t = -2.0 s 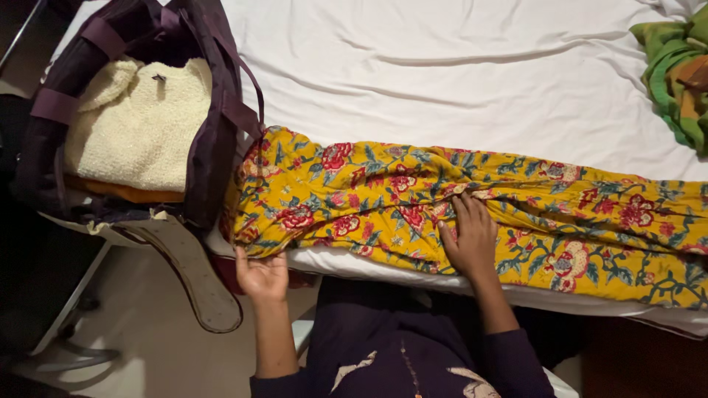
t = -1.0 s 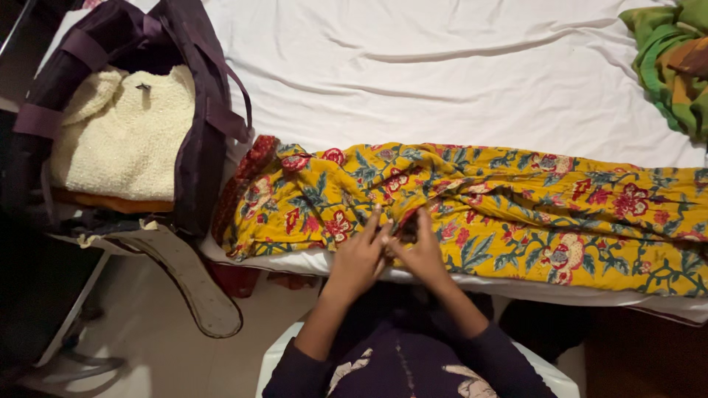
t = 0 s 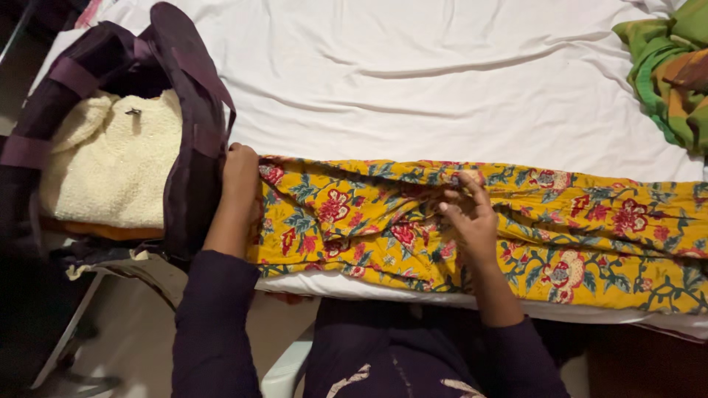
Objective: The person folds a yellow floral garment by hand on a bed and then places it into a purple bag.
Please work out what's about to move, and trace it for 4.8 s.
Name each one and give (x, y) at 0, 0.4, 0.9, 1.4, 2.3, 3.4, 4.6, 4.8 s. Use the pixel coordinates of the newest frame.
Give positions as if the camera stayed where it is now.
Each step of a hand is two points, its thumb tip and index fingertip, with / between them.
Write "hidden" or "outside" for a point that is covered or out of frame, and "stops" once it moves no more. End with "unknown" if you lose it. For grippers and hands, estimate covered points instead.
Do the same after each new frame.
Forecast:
yellow floral garment: (470, 230) (470, 232) (468, 229) (464, 226) (444, 219) (474, 203) (463, 196) (468, 205)
left hand: (242, 156)/(242, 158) (259, 161)/(257, 159) (246, 159)/(245, 151) (278, 155)/(277, 143) (265, 135)/(236, 121) (197, 53)/(222, 35) (224, 190)/(235, 164) (229, 227)/(232, 207)
right hand: (443, 208)/(461, 178) (455, 188)/(461, 182) (468, 171)/(465, 160) (461, 155)/(455, 147) (295, 31)/outside (554, 102)/(556, 98) (313, 168)/(318, 161) (317, 172)/(325, 170)

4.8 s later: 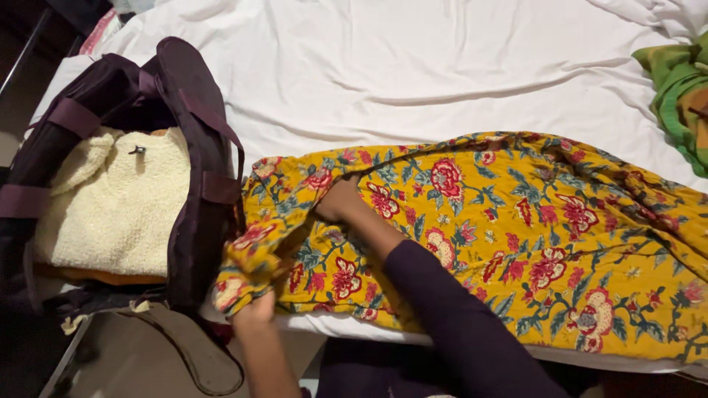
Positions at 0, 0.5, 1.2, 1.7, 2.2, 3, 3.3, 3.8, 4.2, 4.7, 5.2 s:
yellow floral garment: (476, 241) (491, 243) (494, 243) (502, 241) (514, 253) (515, 261) (520, 261) (520, 264) (502, 260) (490, 258) (478, 269)
left hand: (226, 270)/(229, 248) (210, 304)/(214, 280) (285, 261)/(284, 239) (364, 197)/(360, 186) (334, 226)/(343, 212) (331, 231)/(343, 216) (328, 232)/(342, 216) (408, 199)/(399, 182) (422, 203)/(415, 176) (265, 259)/(243, 252) (244, 291)/(250, 277)
right hand: (317, 208)/(325, 204) (503, 162)/(504, 140) (561, 157)/(565, 141) (584, 154)/(596, 146) (606, 237)/(601, 225) outside outside (593, 219)/(601, 199) (529, 198)/(553, 181) (507, 196)/(534, 175) (281, 313)/(289, 250)

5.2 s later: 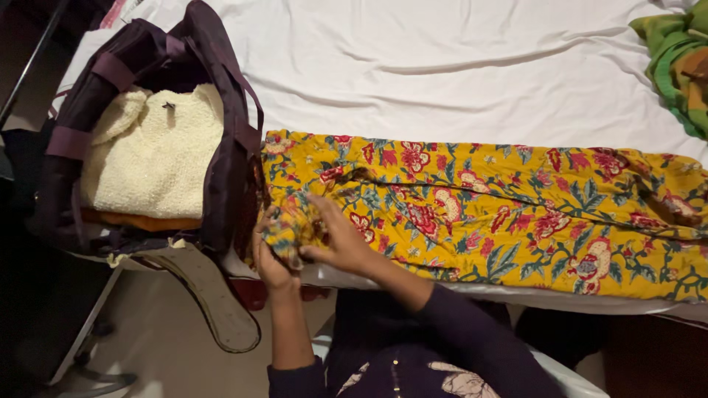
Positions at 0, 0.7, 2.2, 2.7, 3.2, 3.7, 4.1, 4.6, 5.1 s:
yellow floral garment: (487, 216) (484, 216) (489, 214) (487, 213) (491, 213) (495, 214) (498, 214) (497, 214) (505, 210)
left hand: (266, 233)/(271, 220) (228, 265)/(251, 231) (332, 219)/(345, 190) (329, 186)/(323, 158) (268, 145)/(267, 137) (267, 137)/(265, 135) (283, 144)/(284, 136) (279, 145)/(279, 141) (402, 180)/(402, 156)
right hand: (301, 251)/(309, 194) (288, 288)/(288, 235) (426, 194)/(428, 185) (415, 204)/(450, 168) (408, 210)/(412, 175) (420, 214)/(425, 172) (426, 198)/(435, 156) (430, 198)/(443, 162) (411, 195)/(418, 167)

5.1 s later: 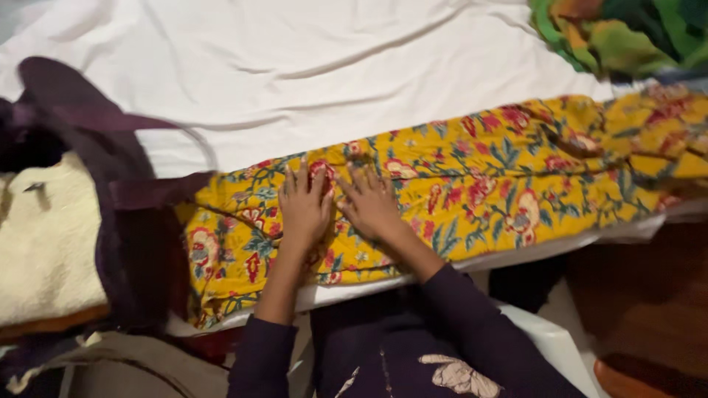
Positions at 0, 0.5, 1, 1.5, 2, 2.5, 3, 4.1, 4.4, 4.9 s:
yellow floral garment: (431, 193) (433, 200) (415, 193) (418, 193) (419, 194) (412, 196) (422, 192) (339, 200) (333, 198) (323, 201)
left hand: (327, 192)/(320, 167) (332, 197)/(325, 174) (325, 197)/(320, 175) (324, 198)/(320, 175) (322, 197)/(318, 174) (323, 198)/(319, 173) (325, 194)/(320, 171) (322, 198)/(320, 178) (260, 216)/(264, 203) (252, 244)/(239, 237)
right hand: (340, 204)/(339, 174) (593, 154)/(603, 145) (613, 137)/(639, 134) (665, 143)/outside (684, 122)/outside (667, 118)/(678, 121) (685, 96)/(694, 84) (416, 225)/(429, 192) (445, 246)/(455, 207) (451, 235)/(444, 214)

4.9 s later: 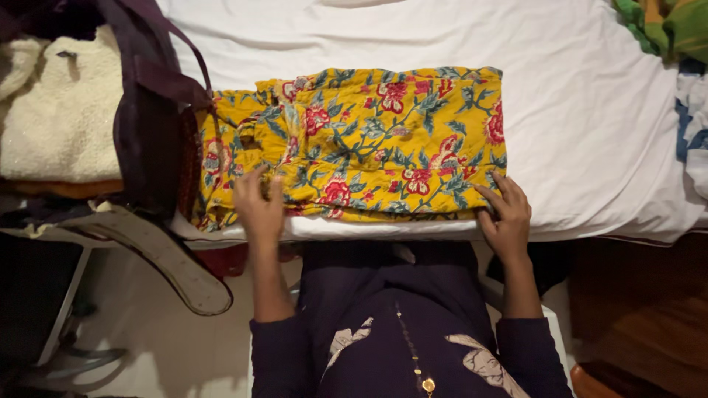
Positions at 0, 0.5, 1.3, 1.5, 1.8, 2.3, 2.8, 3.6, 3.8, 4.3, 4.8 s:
left hand: (274, 178)/(262, 168) (264, 178)/(256, 176) (266, 193)/(258, 191) (258, 196)/(250, 191) (272, 195)/(262, 180) (297, 124)/(285, 124) (283, 121)/(265, 115) (277, 66)/(272, 69) (291, 79)/(281, 81) (285, 77)/(284, 85) (280, 93)/(273, 94)
right hand: (481, 211)/(479, 186) (487, 213)/(479, 190) (499, 218)/(497, 208) (505, 220)/(500, 211) (504, 222)/(498, 215) (504, 220)/(501, 215) (500, 221)/(494, 219) (504, 222)/(499, 220) (502, 221)/(499, 218) (506, 88)/(506, 81) (498, 66)/(492, 69)

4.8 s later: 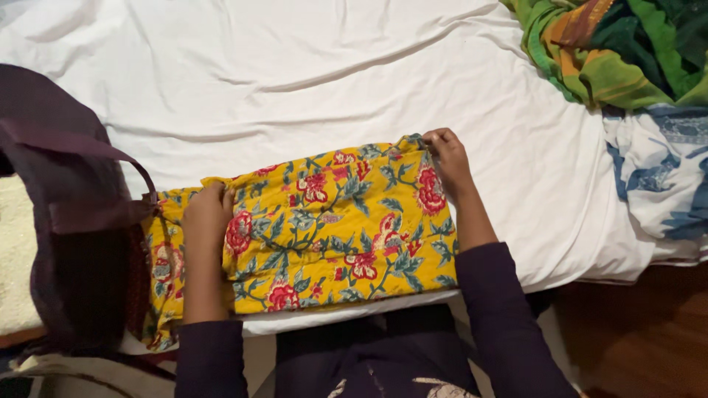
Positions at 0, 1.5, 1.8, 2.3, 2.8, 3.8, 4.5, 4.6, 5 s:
left hand: (228, 187)/(222, 188) (418, 136)/(410, 137) (410, 136)/(408, 141) (422, 144)/(417, 140) (412, 165)/(406, 159) (419, 150)/(420, 143) (428, 167)/(414, 146) (426, 164)/(417, 149) (422, 147)/(413, 148)
right hand: (433, 136)/(428, 139) (427, 165)/(425, 155) (430, 178)/(426, 173) (433, 162)/(430, 151) (430, 169)/(429, 165) (433, 184)/(434, 183) (431, 169)/(433, 167) (433, 165)/(437, 163) (436, 146)/(430, 147)

